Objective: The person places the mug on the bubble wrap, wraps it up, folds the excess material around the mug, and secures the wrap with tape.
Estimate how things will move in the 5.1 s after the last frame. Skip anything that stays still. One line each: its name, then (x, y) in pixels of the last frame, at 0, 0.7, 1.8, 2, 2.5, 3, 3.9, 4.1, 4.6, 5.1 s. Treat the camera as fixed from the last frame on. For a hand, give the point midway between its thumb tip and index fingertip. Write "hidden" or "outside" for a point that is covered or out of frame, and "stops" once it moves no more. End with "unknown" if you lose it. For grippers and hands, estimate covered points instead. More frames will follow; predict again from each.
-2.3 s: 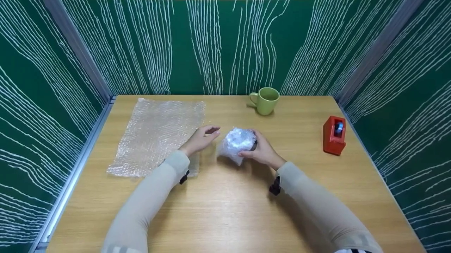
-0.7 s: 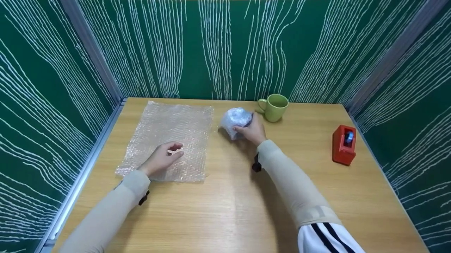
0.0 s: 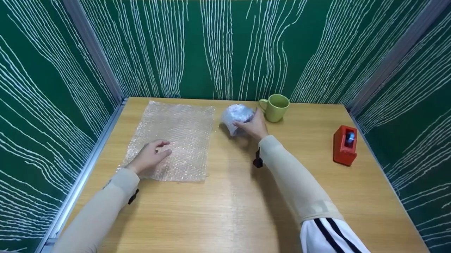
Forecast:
clear bubble wrap sheet: (172, 140) (172, 140) (172, 140) (172, 141) (172, 142) (173, 147) (188, 164) (195, 164) (206, 165) (217, 171)
left hand: (179, 145) (161, 139) (146, 149) (146, 151) (144, 153) (143, 151) (174, 155) (179, 158) (186, 164) (194, 160)
right hand: (255, 112) (244, 109) (208, 157) (205, 165) (205, 174) (211, 178) (242, 182) (249, 180) (258, 171) (260, 167)

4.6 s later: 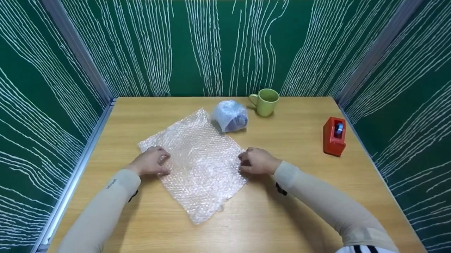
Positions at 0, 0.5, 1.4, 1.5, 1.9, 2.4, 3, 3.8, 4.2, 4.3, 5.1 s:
clear bubble wrap sheet: (198, 162) (210, 167) (224, 174) (226, 174) (234, 173) stops
green ceramic mug: (266, 102) (266, 102) (266, 102) (266, 102) (266, 102) (266, 102) (266, 102) (266, 102) (266, 102) (265, 102) (269, 113)
left hand: (179, 162) (186, 158) (188, 146) (190, 150) (196, 153) (199, 151) stops
right hand: (250, 165) (252, 162) (264, 157) (265, 156) (270, 152) (277, 136) (284, 110) (278, 104) (277, 105) (277, 106) (282, 115)

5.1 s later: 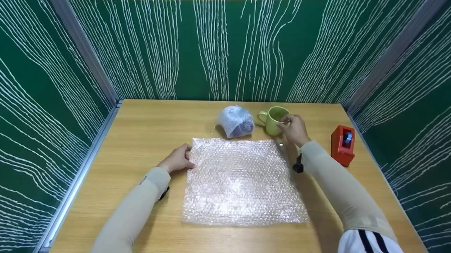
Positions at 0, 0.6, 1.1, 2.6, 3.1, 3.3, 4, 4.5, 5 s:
green ceramic mug: (276, 120) (278, 121) (277, 121) (261, 144) (249, 156) (246, 161) (241, 169) stops
right hand: (289, 122) (291, 115) (287, 116) (271, 141) (259, 154) (256, 158) (251, 166) (257, 160) (272, 149)

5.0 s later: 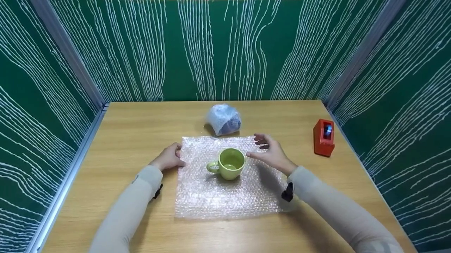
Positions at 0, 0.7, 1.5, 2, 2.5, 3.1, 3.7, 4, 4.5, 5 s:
left hand: (194, 155) (198, 139) (205, 134) (219, 136) (230, 145) (239, 156) (235, 148) (237, 150) (237, 153) (234, 153)
right hand: (259, 143) (250, 151) (243, 158) (243, 158) (246, 151) (245, 149) (248, 163) (249, 165) (255, 162) (267, 175)

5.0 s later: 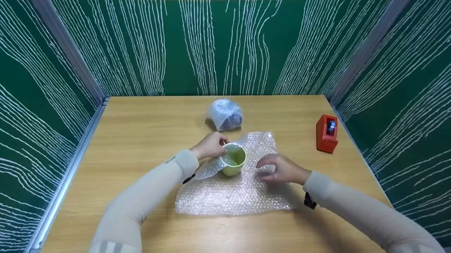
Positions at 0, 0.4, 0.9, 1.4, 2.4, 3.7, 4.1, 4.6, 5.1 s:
clear bubble wrap sheet: (234, 179) (232, 176) (228, 173) (227, 174) (220, 171) (210, 166) stops
green ceramic mug: (232, 160) (228, 158) (222, 154) (223, 155) (223, 155) (222, 153) (222, 153) hidden hidden
left hand: (235, 149) (232, 147) (226, 144) (226, 144) (227, 144) (224, 130) (224, 131) (222, 139) (221, 139)
right hand: (269, 172) (280, 181) (284, 186) (281, 181) (265, 150) (238, 129) (232, 130) (230, 134) (232, 149)

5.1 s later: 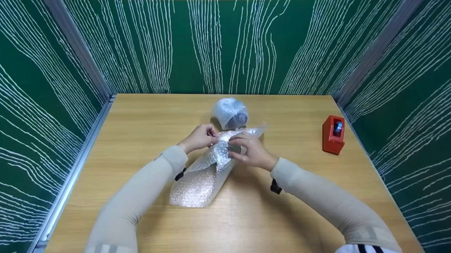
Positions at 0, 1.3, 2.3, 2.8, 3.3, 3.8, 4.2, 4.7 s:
clear bubble wrap sheet: (214, 167) (213, 166) (217, 171) (221, 172) stops
green ceramic mug: hidden (227, 150) (231, 153) (235, 157) (239, 158) stops
left hand: (226, 137) (233, 142) (236, 145) (245, 144) (249, 144) (250, 139) (249, 143) (248, 145)
right hand: (237, 148) (239, 159) (247, 156) (257, 143) (258, 142) (256, 143) (261, 139) (267, 134)

